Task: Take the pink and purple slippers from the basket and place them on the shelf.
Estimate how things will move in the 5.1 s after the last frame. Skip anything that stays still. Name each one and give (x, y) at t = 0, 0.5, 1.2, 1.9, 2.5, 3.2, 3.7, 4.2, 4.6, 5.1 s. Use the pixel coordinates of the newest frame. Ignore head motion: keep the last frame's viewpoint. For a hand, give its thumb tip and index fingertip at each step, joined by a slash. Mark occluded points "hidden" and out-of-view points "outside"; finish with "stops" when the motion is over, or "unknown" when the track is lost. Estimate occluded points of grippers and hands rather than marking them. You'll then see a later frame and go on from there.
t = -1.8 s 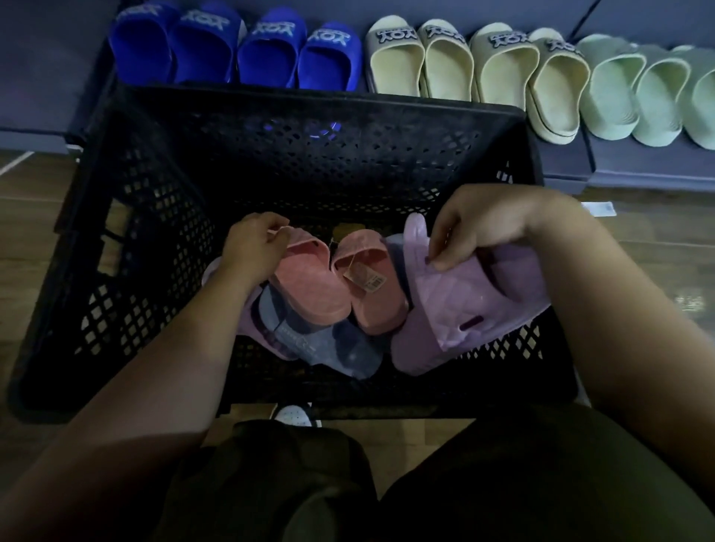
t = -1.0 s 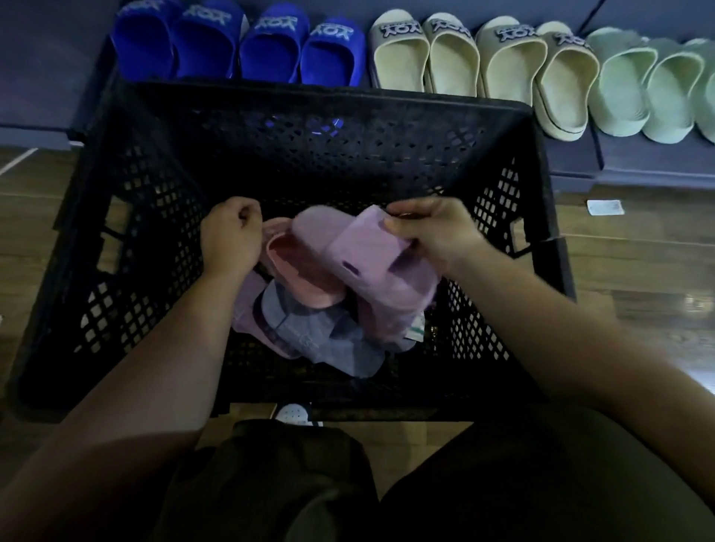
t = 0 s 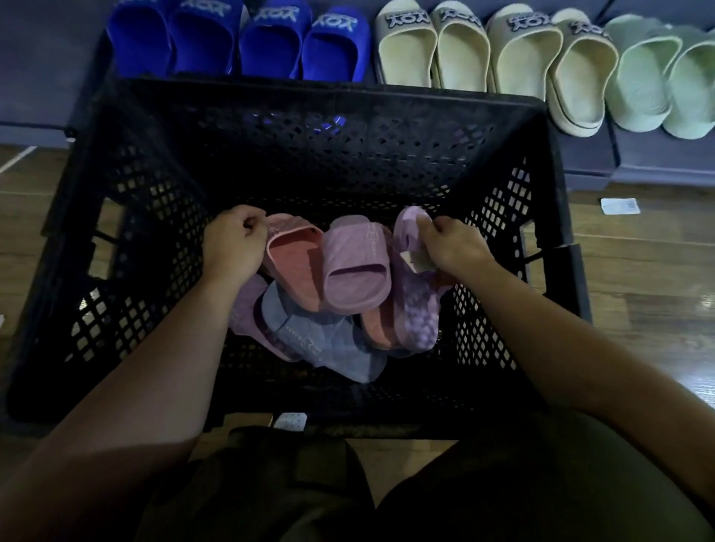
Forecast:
pair of lavender quilted slippers: (383, 272) (389, 258) (378, 233) (319, 239) (310, 241) (310, 257) (369, 183) (466, 83) (450, 105) (450, 112)
pair of coral pink slippers: (322, 277) (322, 277) (322, 277) (322, 277) (322, 277) (322, 277) (322, 277) (345, 272) (351, 253) (357, 248)
left hand: (259, 216)/(262, 211) (263, 222)/(267, 212) (258, 214)/(264, 207) (178, 183)/(181, 174) (190, 187)/(195, 177) (195, 191)/(204, 182) (210, 191)/(224, 183) (308, 228)/(314, 227) (311, 224)/(319, 225) (343, 233)/(343, 224)
right hand: (421, 216)/(433, 233) (423, 239)/(422, 237) (411, 232)/(416, 202) (303, 234)/(298, 213) (291, 229)/(310, 238) (312, 236)/(320, 240) (383, 126)/(398, 152) (520, 14)/(517, 54) (462, 65)/(468, 99) (451, 80)/(455, 111)

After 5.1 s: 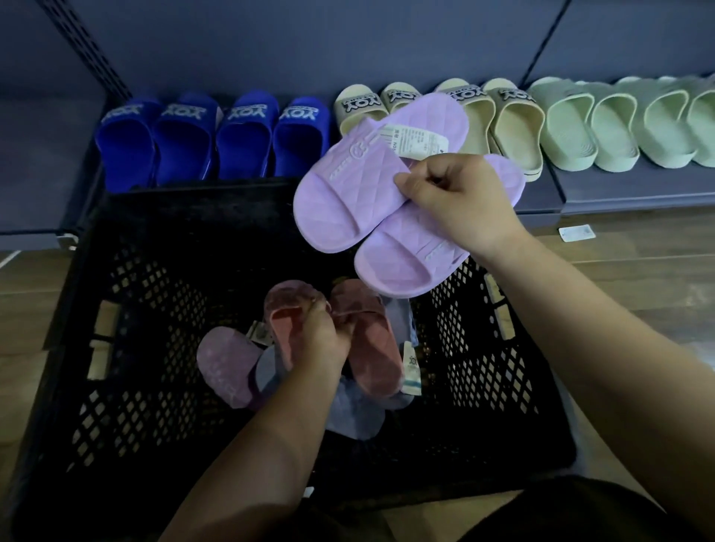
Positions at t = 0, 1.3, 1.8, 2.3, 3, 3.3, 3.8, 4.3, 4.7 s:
pair of lavender quilted slippers: (402, 196) outside outside outside outside outside outside outside outside
pair of coral pink slippers: (335, 332) hidden hidden outside outside outside outside outside outside

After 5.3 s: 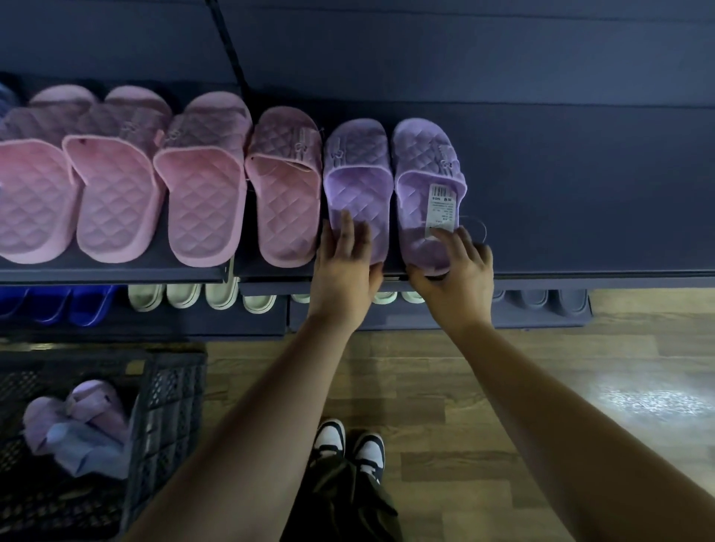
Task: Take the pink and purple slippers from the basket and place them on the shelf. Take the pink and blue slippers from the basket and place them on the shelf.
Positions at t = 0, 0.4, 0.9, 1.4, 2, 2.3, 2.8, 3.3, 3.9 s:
pair of lavender quilted slippers: (393, 192) (384, 195) (295, 243) hidden hidden hidden hidden hidden hidden
pair of light blue slippers: (95, 449) (95, 449) (95, 449) (95, 449) (95, 449) (95, 449) (116, 436) (83, 443) (84, 442)
left hand: (376, 262)/(361, 232) (356, 273)/(352, 254) (64, 448)/(91, 423) outside outside (23, 419)/(33, 406) (34, 405)/(43, 395) (39, 404)/(48, 394) (39, 407)/(48, 398)
right hand: (412, 267)/(429, 234) (391, 272)/(406, 246) (144, 399)/(144, 374) outside (50, 452)/(60, 447) (146, 411)/(152, 410) (145, 399)/(156, 396) (106, 415)/(104, 426) (110, 400)/(107, 410)

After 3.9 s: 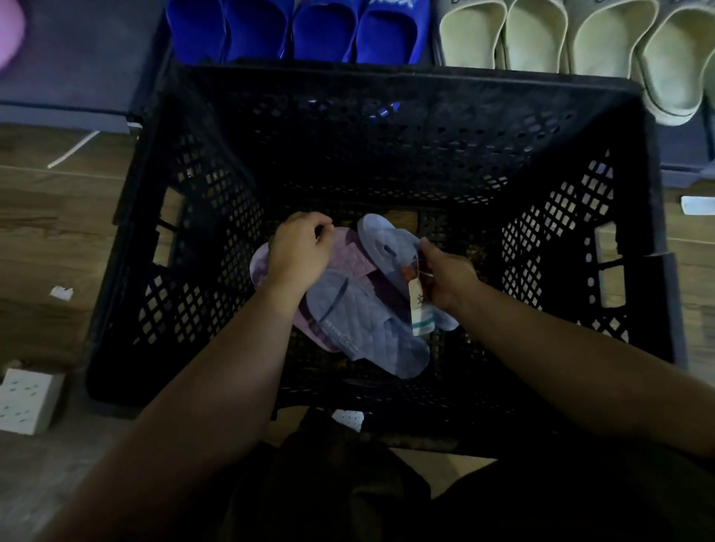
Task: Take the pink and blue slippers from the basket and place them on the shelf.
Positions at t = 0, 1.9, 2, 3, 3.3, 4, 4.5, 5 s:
pair of mauve pink slippers: (324, 274) (341, 297) (341, 296) (312, 281) (265, 208) hidden hidden hidden
pair of light blue slippers: (385, 300) (437, 255) (437, 256) (426, 252) (519, 166) hidden hidden hidden
left hand: (327, 225)/(329, 219) (320, 273)/(327, 235) (313, 271)/(330, 235) (319, 259)/(323, 253) (272, 156)/(302, 116) unknown
right hand: (416, 242)/(411, 257) (461, 240)/(458, 235) (461, 240)/(458, 236) (451, 219)/(448, 209) (578, 119)/(589, 114) unknown

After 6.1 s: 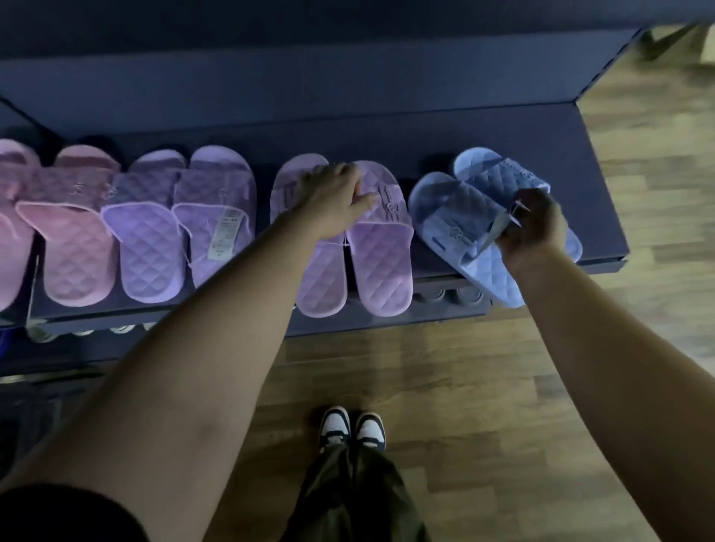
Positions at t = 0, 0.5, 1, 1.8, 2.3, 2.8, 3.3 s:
pair of mauve pink slippers: (346, 235) (340, 236) (340, 240) (321, 206) stops
pair of light blue slippers: (489, 221) (492, 225) (492, 225) (492, 225) (490, 217) (475, 217) (446, 197)
left hand: (374, 191)/(353, 189) (347, 196)/(336, 192) (346, 202)/(344, 181) (311, 283)/(284, 234) (431, 277)/(420, 266) (527, 302)/(463, 256) (464, 264)/(419, 218)
right hand: (518, 199)/(521, 201) (443, 239)/(433, 226) (384, 291)/(384, 268) (335, 262)/(355, 226) (504, 222)/(493, 213) (535, 259)/(528, 242) (485, 263)/(497, 233)

